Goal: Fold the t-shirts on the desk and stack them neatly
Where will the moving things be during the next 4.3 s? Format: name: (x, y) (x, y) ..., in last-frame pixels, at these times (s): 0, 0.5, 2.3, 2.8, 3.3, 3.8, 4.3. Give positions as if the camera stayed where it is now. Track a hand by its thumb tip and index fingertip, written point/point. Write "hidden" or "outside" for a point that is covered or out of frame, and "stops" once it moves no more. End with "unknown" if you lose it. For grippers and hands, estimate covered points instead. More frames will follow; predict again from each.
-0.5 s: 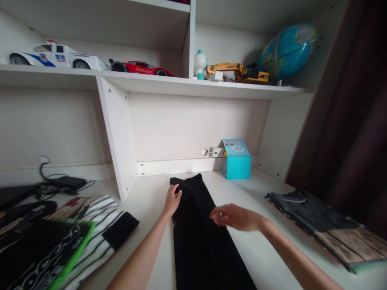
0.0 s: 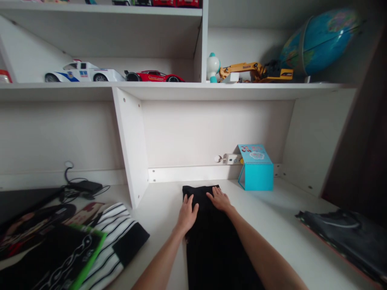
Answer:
black t-shirt with colorful print: (213, 240) (211, 240) (219, 263) outside outside (220, 250) (218, 251)
left hand: (197, 204)/(193, 196) (198, 208)/(195, 199) (203, 218)/(198, 202) outside outside (196, 208)/(192, 210) (191, 211)/(190, 208)

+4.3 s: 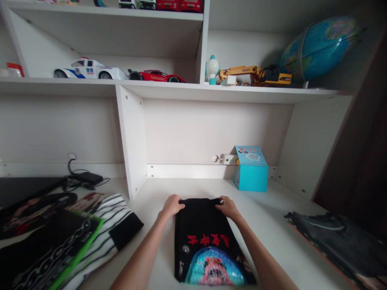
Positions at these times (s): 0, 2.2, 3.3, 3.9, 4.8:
black t-shirt with colorful print: (207, 243) outside outside outside outside
left hand: (184, 206)/(183, 203) (210, 248)/(192, 220) (213, 271)/(204, 240) outside/(341, 217) (205, 245)/(208, 245)
right hand: (216, 203)/(218, 203) outside/(255, 261) (268, 267)/(260, 258) outside (291, 235)/(286, 236)

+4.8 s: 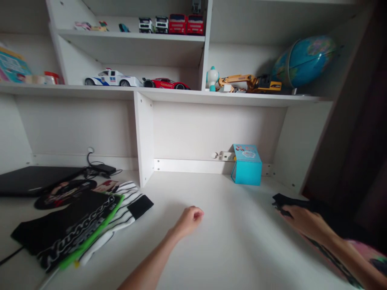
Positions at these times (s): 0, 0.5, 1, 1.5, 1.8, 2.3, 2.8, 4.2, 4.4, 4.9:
black t-shirt with colorful print: (339, 234) (318, 226) stops
white striped t-shirt: (127, 209) (127, 209) (127, 209) (135, 203) (124, 189) (140, 186) (177, 221) (243, 209) (233, 153) (268, 215)
black and green lettered t-shirt: (73, 228) (73, 228) (73, 228) (78, 222) (81, 214) (101, 213) stops
left hand: (202, 217)/(205, 218) (139, 211)/(142, 206) (125, 215)/(120, 212) (124, 221)/(123, 217) (117, 209)/(115, 201) (119, 165)/(120, 164) (191, 221)/(189, 218) (187, 146)/(190, 147) (179, 120)/(182, 120) (252, 210)/(246, 211)
right hand: (270, 211)/(267, 213) (150, 203)/(154, 202) (179, 165)/(175, 169) (148, 206)/(151, 202) (131, 175)/(132, 173) (161, 148)/(161, 147) (210, 211)/(206, 210) (265, 128)/(264, 133) (291, 98)/(280, 98) (288, 129)/(280, 129)

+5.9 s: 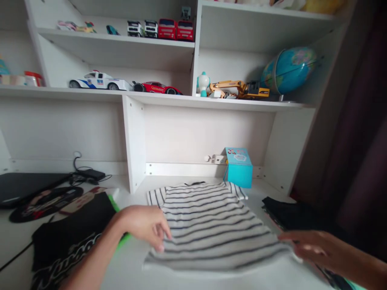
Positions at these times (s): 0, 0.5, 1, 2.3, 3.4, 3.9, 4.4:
white striped t-shirt: (209, 224) (199, 224) (199, 224) (190, 227) (204, 223) (205, 225) (206, 234)
left hand: (167, 243)/(172, 235) (189, 204)/(184, 194) (181, 195)/(177, 187) (158, 190)/(158, 184) (177, 170)/(175, 171) (184, 182)/(183, 179) (196, 205)/(195, 196)

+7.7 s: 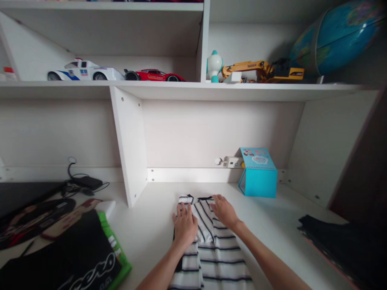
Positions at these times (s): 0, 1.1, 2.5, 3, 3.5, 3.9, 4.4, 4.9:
white striped t-shirt: (207, 246) outside hidden (217, 265) (217, 259) (238, 210) (236, 266) outside
left hand: (191, 217)/(190, 205) outside/(212, 282) unknown
right hand: (211, 205)/(212, 198) outside unknown

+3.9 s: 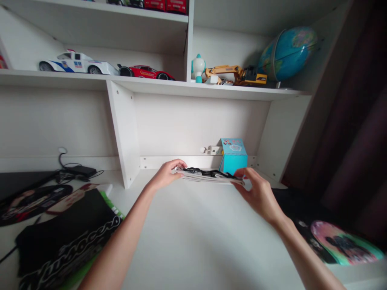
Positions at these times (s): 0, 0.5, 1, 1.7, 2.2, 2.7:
white striped t-shirt: (209, 175) (208, 214) (217, 240) (215, 239) (225, 242) (316, 206)
left hand: (182, 175)/(186, 169) (231, 270)/(232, 253) (188, 218)/(187, 219) (183, 206)/(182, 200) (199, 235)/(201, 224) (293, 204)/(292, 190)
right hand: (234, 182)/(235, 179) (235, 225)/(229, 220) (240, 226)/(234, 217) (233, 211)/(234, 208) (251, 226)/(251, 226) (338, 194)/(335, 190)

